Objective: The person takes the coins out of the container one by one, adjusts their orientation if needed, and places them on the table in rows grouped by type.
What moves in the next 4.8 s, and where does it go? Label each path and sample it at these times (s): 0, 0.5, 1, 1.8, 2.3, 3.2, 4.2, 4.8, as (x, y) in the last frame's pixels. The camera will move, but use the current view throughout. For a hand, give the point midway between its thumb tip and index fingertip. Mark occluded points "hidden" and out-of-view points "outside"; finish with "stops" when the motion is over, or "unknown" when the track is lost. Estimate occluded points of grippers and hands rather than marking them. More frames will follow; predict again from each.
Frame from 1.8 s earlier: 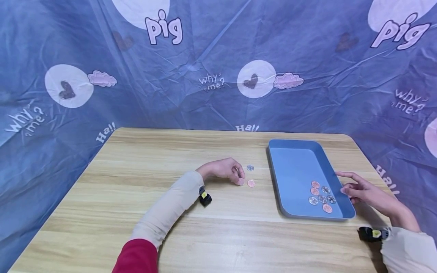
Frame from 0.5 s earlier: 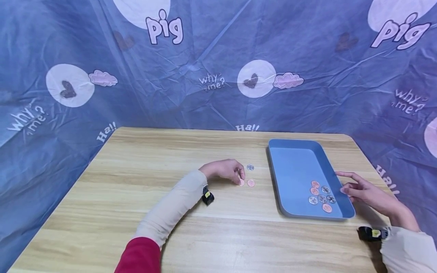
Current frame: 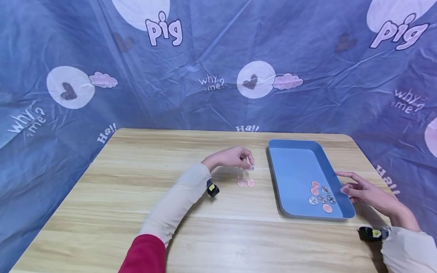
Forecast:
left hand: (256, 169) (274, 155) (293, 157) (314, 182) (322, 192) (324, 204) (319, 206) (318, 206)

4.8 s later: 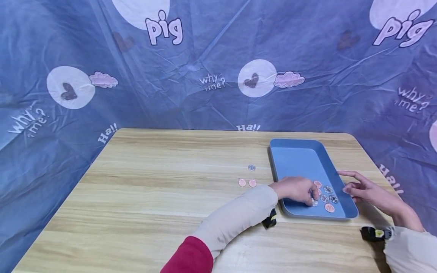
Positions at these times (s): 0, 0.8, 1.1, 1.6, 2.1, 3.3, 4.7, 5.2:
silver coin: (314, 202) (311, 204) (311, 204) (312, 205) (316, 213) (316, 212) (310, 207) (310, 206)
left hand: (321, 206) (318, 207) (318, 208) (318, 209) (320, 211) (324, 217) (317, 209) (315, 209)

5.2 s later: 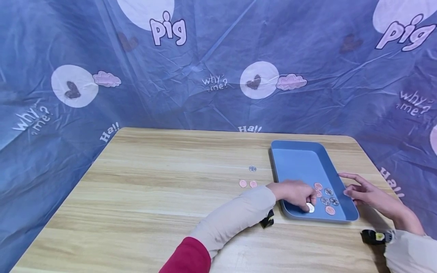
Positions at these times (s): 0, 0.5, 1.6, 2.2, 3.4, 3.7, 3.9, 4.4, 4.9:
silver coin: (310, 208) (312, 207) (311, 189) (286, 172) (246, 169) stops
left hand: (315, 211) (320, 213) (319, 193) (294, 175) (254, 166) (251, 165) stops

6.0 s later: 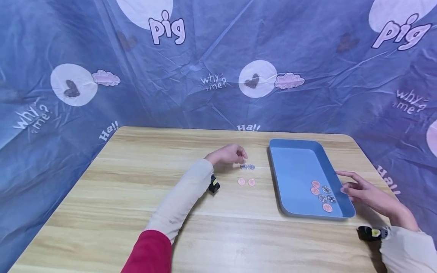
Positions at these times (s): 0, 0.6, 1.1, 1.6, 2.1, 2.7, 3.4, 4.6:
left hand: (250, 162) (283, 155) (307, 159) (320, 175) (328, 186) (327, 192) (324, 196) (320, 197)

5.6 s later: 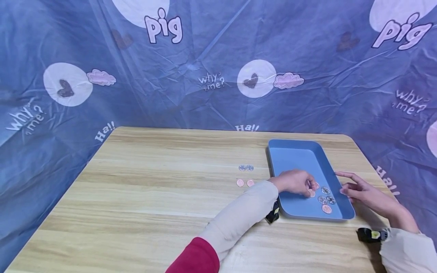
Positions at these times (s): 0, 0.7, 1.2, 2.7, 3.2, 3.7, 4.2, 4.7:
copper coin: (311, 193) (314, 192) (312, 180) (255, 164) (242, 170) (234, 174) (231, 180) (231, 181)
left hand: (319, 196) (323, 195) (319, 184) (260, 165) (247, 171) (239, 177) (236, 182) (237, 184)

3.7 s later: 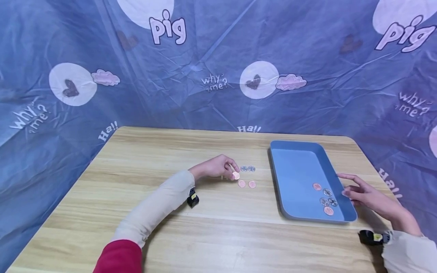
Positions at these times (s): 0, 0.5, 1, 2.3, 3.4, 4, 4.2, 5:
left hand: (241, 178) (238, 183) (239, 185) (240, 186) (241, 185) (249, 166) (256, 162) (302, 162)

